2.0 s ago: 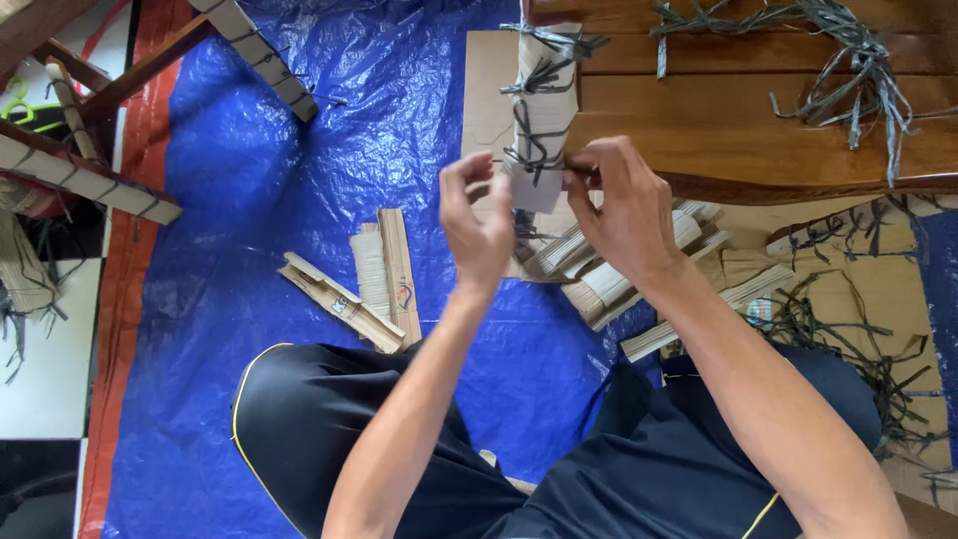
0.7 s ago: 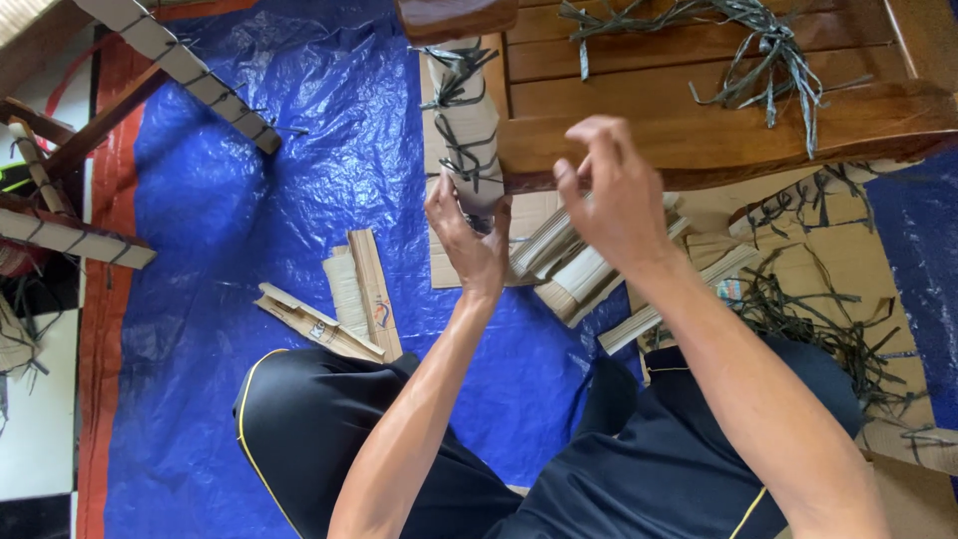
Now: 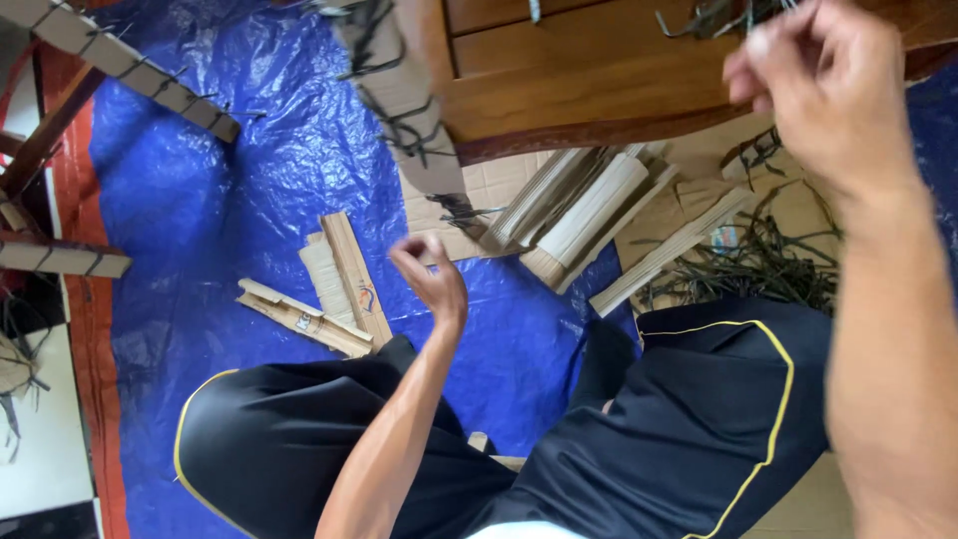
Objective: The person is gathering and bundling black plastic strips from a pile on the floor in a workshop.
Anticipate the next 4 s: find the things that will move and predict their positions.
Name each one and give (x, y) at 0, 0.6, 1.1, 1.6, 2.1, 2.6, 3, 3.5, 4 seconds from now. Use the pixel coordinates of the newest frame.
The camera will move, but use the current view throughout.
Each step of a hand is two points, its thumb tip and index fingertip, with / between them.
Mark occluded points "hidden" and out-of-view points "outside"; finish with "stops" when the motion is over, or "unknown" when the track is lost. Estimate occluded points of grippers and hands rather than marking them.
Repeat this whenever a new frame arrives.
stack of corrugated cardboard pieces: (576, 210) (600, 220) (610, 227) (608, 234) (752, 241) outside outside outside outside
left hand: (439, 237)/(424, 240) (593, 279)/(596, 265) (588, 213)/(567, 179) (601, 247)/(583, 232) (643, 312)/(658, 260) outside outside (419, 40)/(377, 28) (394, 44)/outside
right hand: (761, 42)/(754, 40) (605, 239)/(622, 240) (629, 245)/(655, 248) (618, 231)/(612, 235) (650, 335)/(657, 322) outside outside (939, 69)/outside (914, 138)/(934, 120)

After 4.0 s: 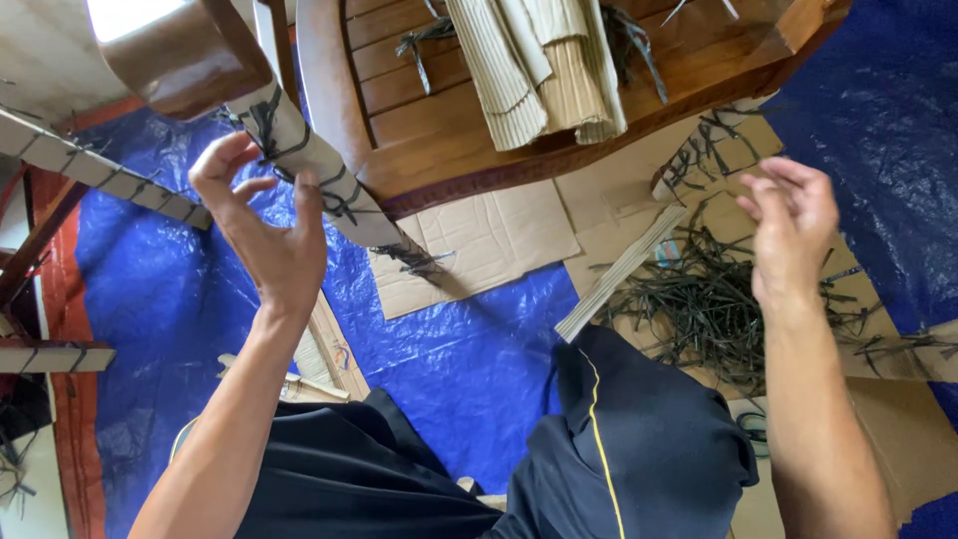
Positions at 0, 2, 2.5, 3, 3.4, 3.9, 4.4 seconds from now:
long narrow corrugated cardboard strip: (621, 271) (621, 271) (621, 271) (621, 271) (621, 271) (621, 271) (615, 230)
tangled pile of black plastic strips: (707, 302) (707, 302) (707, 302) (707, 302) (766, 279) (739, 267) (694, 257)
left hand: (309, 175)/(245, 146) (533, 490)/(550, 471) (514, 459)/(517, 448) (522, 451)/(533, 442) (508, 458)/(515, 447) (530, 368)/(537, 347) (541, 317)/(547, 302)
right hand: (763, 178)/(775, 161) (832, 334)/(854, 309) (758, 353)/(783, 336) (752, 339)/(789, 334) (745, 331)/(769, 331) (668, 301)/(702, 292) (743, 287)/(790, 294)

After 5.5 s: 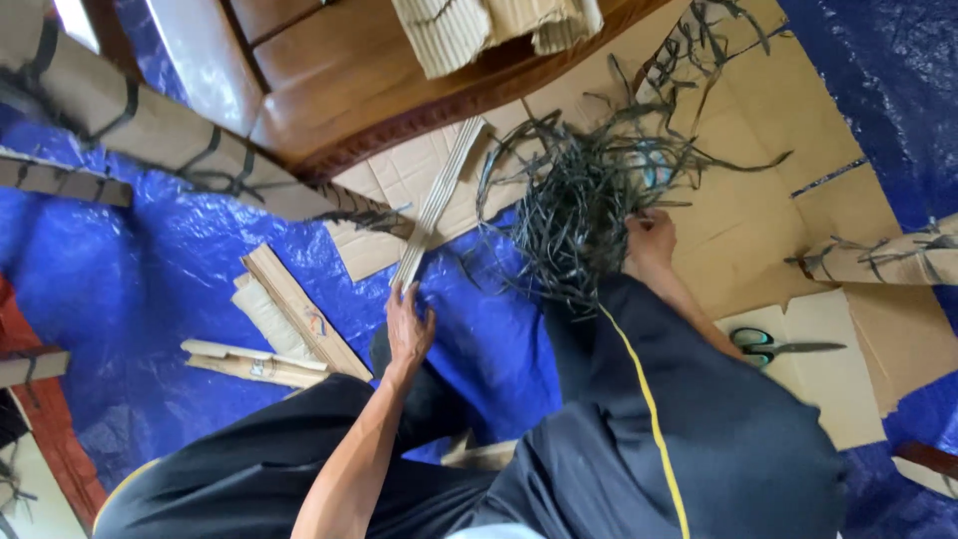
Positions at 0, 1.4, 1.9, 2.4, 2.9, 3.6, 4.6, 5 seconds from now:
bundle of black plastic strips: hidden (607, 190) (623, 171) (639, 140) (633, 90) (494, 135) (526, 112) (532, 111)
left hand: (430, 309)/(414, 282) (605, 152)/(629, 156) (612, 205)/(616, 225) (608, 178)/(611, 151) (635, 91)/(668, 67) (498, 115)/(524, 149) (525, 110)/(538, 146) (515, 79)/(561, 113)
right hand: (633, 215)/(652, 208) (636, 238)/(625, 234) (687, 174)/(649, 172) (647, 114)/(618, 147) (629, 108)/(599, 120) (584, 214)/(616, 188) (636, 138)/(638, 142) (541, 173)/(552, 170)

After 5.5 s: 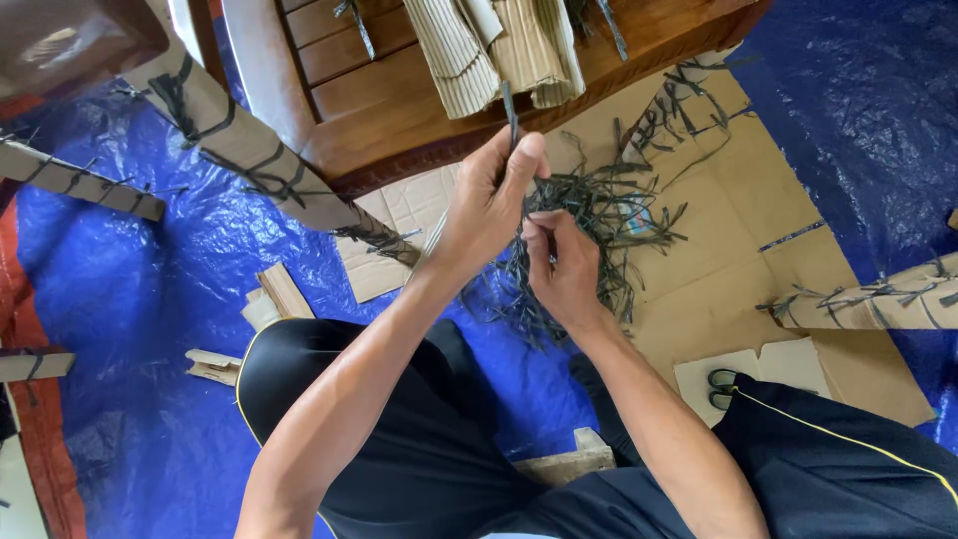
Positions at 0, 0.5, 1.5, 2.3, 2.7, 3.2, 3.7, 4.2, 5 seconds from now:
bundle of black plastic strips: (518, 157) (545, 173) (545, 171) (579, 176) (529, 165) (512, 162) (498, 164) (506, 162) (455, 135)
left hand: (536, 140)/(535, 172) (552, 171)/(531, 218) (542, 163)/(545, 161) (567, 184)/(573, 211) (541, 167)/(543, 188) (519, 156)/(518, 181) (531, 162)/(513, 173) (542, 158)/(539, 163) (464, 117)/(486, 157)
right hand: (530, 224)/(535, 220) (588, 180)/(556, 171) (558, 184)/(566, 168) (582, 169)/(585, 173) (617, 180)/(608, 180) (481, 286)/(480, 281) (564, 205)/(577, 187) (532, 213)/(536, 211) (516, 217)/(517, 206)

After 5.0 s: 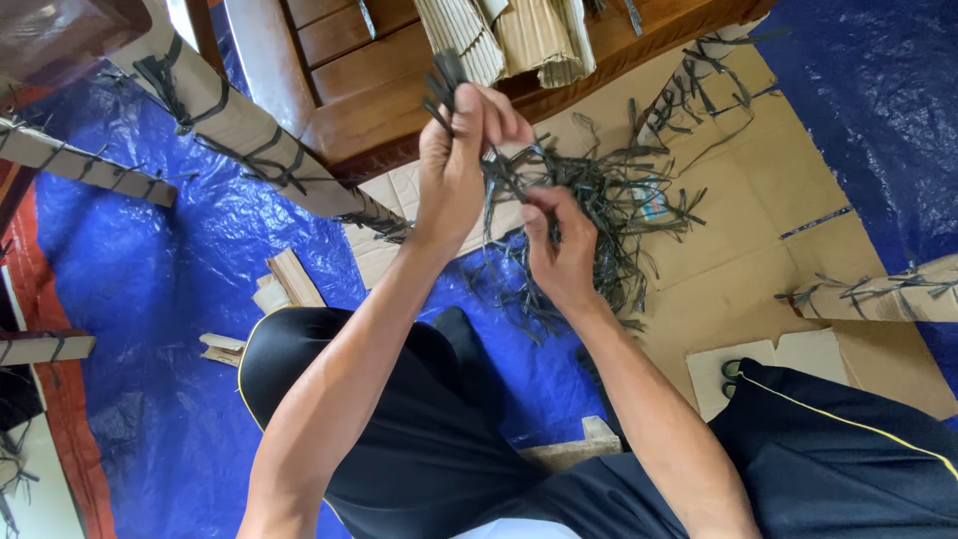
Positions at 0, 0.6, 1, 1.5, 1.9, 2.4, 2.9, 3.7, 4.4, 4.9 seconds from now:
bundle of black plastic strips: (461, 120) (425, 124) (378, 112) (355, 111) (392, 98) (480, 121) (514, 132) (377, 91) (449, 103) (428, 102)
left hand: (471, 100)/(494, 143) (402, 79)/(441, 143) (371, 89)/(416, 147) (351, 94)/(392, 146) (389, 82)/(425, 134) (518, 122)/(505, 143) (536, 130)/(545, 133) (371, 63)/(414, 97) (467, 87)/(490, 131) (423, 75)/(442, 137)
right hand: (526, 205)/(527, 193) (525, 231)/(525, 219) (497, 247)/(500, 240) (476, 252)/(492, 231) (512, 208)/(518, 204) (572, 174)/(575, 170) (567, 179)/(574, 175) (661, 138)/(660, 129) (502, 201)/(501, 190) (498, 209)/(496, 202)

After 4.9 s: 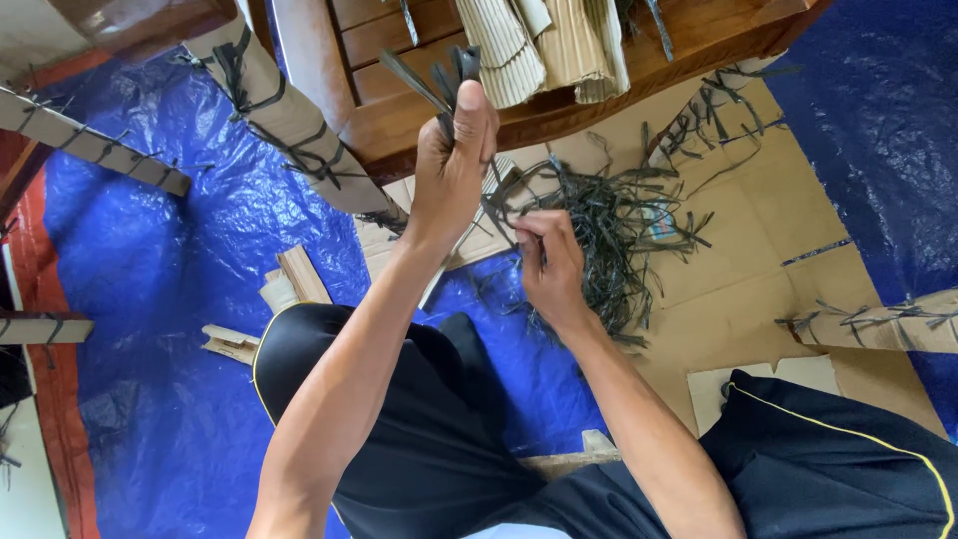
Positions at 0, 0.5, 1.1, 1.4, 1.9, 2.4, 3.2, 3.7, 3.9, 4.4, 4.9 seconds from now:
bundle of black plastic strips: (464, 120) (519, 137) (550, 183) (520, 166) (510, 163) (530, 167) (489, 134) (421, 122) (410, 118) (361, 106) (359, 120)
left hand: (467, 95)/(476, 155) (532, 133)/(516, 178) (557, 207)/(557, 186) (555, 158)/(540, 185) (543, 158)/(524, 170) (573, 181)/(544, 186) (521, 134)/(533, 149) (418, 79)/(449, 108) (402, 73)/(430, 100) (350, 73)/(392, 98) (360, 95)/(401, 126)
right hand: (520, 228)/(519, 221) (552, 212)/(575, 164) (547, 187)/(570, 145) (617, 186)/(612, 185) (534, 268)/(537, 262) (609, 180)/(580, 203) (535, 196)/(542, 210) (524, 214)/(534, 202) (528, 226)/(533, 212) (552, 217)/(554, 221) (471, 302)/(473, 285)

